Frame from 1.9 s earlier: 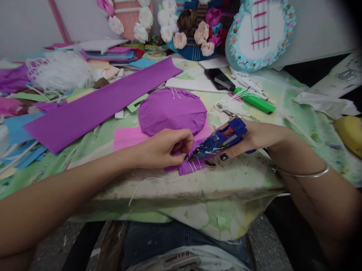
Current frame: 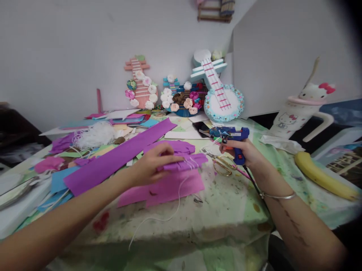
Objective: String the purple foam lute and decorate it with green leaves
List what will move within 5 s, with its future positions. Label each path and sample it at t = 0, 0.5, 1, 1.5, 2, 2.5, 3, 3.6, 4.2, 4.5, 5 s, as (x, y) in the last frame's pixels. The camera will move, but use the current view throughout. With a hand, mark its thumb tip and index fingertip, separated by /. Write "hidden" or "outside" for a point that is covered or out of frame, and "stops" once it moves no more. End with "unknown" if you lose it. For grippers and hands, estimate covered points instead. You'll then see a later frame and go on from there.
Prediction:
purple foam lute: (178, 157) (167, 124) (176, 163) (177, 162) (173, 159) (171, 155) (176, 158) stops
blue hot glue gun: (231, 137) (239, 133) (236, 135) (219, 141) (207, 150) (207, 150) (212, 161) (207, 162) stops
white string: (170, 217) (157, 128) (165, 168) (160, 174) (163, 166) (157, 163) (160, 158) (176, 163) (181, 166) (183, 165) (178, 163)
left hand: (170, 164)/(183, 159) (155, 88)/(155, 89) (170, 131)/(169, 131) (158, 153)/(152, 153) (169, 182)/(161, 185) (156, 174)/(153, 175) (155, 171)/(160, 178) (172, 186)/(177, 192) (180, 191)/(187, 193) (181, 191)/(188, 192) (174, 187)/(181, 183)
right hand: (224, 144)/(225, 144) (229, 137)/(231, 138) (225, 138)/(227, 140) (207, 150)/(210, 149) (197, 159)/(200, 153) (197, 160)/(195, 150) (199, 171)/(202, 163) (196, 175)/(200, 163) (195, 175)/(200, 166) stops

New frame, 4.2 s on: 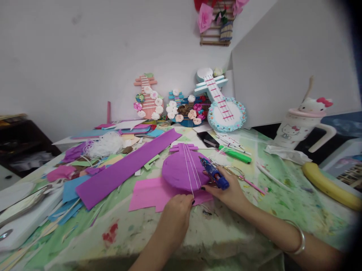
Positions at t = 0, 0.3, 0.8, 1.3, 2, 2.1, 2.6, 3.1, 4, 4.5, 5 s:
blue hot glue gun: (214, 174) (215, 174) (214, 174) (214, 174) (214, 174) (214, 174) (213, 174) (215, 174) (221, 204) (221, 205) (221, 209)
left hand: (189, 202)/(195, 205) (190, 202)/(197, 203) (185, 198)/(191, 193) (190, 201)/(193, 206) (192, 202)/(194, 205) (192, 202)/(195, 204) (189, 206)/(197, 202) (190, 205)/(196, 202) (189, 206)/(193, 203) stops
right hand: (204, 185)/(208, 176) (204, 186)/(208, 176) (204, 185)/(209, 177) (204, 185)/(209, 178) (205, 185)/(211, 179) (204, 185)/(210, 179) (204, 185)/(211, 179) (208, 183)/(214, 181) (215, 211)/(223, 216) (215, 213)/(224, 217) (217, 216)/(226, 221)

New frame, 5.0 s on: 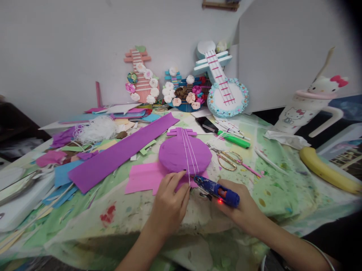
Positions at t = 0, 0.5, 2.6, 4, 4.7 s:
blue hot glue gun: (218, 191) (222, 197) hidden (269, 174) (269, 174)
narrow white strip: (270, 163) (270, 163) hidden (205, 162) (204, 162)
right hand: (214, 198)/(223, 202) (221, 204)/(224, 205) unknown

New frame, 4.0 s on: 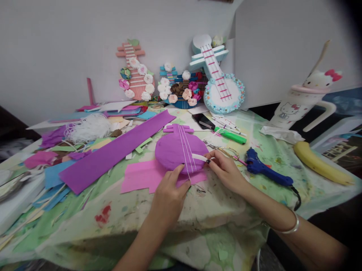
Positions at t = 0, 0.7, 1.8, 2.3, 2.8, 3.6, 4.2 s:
narrow white strip: (201, 158) (201, 159) (200, 161) (197, 166) (197, 168) (202, 166) (205, 159)
left hand: (186, 184)/(189, 182) (185, 187)/(194, 183) (184, 188)/(189, 190) (184, 186)/(188, 188) (184, 186)/(188, 186) (184, 186)/(188, 185) (184, 184)/(188, 183)
right hand: (210, 162)/(206, 162) (210, 163)/(206, 163) (211, 165)/(207, 165) (210, 169)/(205, 169) (209, 171)/(204, 172) (212, 169)/(208, 169) (207, 162)/(208, 160)

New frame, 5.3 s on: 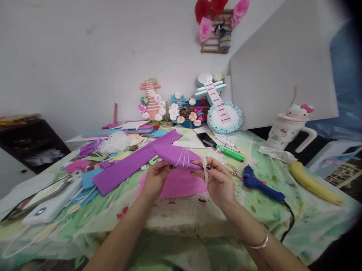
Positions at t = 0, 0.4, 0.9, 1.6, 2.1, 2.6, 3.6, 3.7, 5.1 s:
purple foam lute: (177, 156) (170, 142) (195, 155) (189, 165) stops
blue hot glue gun: (260, 184) (260, 184) (260, 184) (260, 184) (260, 184) (260, 184) (260, 184) (260, 184) (264, 177)
narrow white strip: (205, 172) (196, 173) (217, 179) (217, 170) (212, 164) (212, 165) (251, 165) (260, 166) hidden
white string: (179, 160) (177, 146) (208, 152) (206, 165) stops
left hand: (175, 166)/(175, 163) (167, 149)/(168, 149) (198, 150)/(198, 153) (199, 161)/(199, 163) (199, 161)/(199, 162) (198, 161)/(198, 162) stops
right hand: (207, 169)/(206, 166) (196, 171)/(196, 168) (216, 178)/(219, 176) (221, 174)/(222, 175) (217, 166)/(214, 165) (217, 167)/(214, 165) (251, 165)/(251, 163) (260, 166)/(260, 163) (251, 184)/(252, 185)

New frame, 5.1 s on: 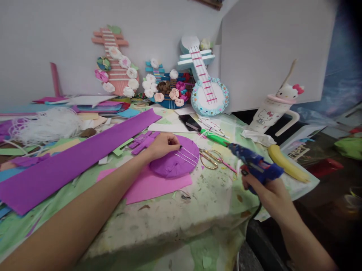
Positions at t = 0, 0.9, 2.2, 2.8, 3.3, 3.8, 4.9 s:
blue hot glue gun: (257, 166) (211, 166) (209, 163) (198, 158) (202, 159) (207, 162) (202, 158)
right hand: (243, 174)/(242, 174) (209, 173)/(210, 172) (208, 170)/(210, 171) (198, 165)/(198, 165) (201, 167)/(201, 165) (206, 169)/(204, 167) (200, 165)/(201, 165)

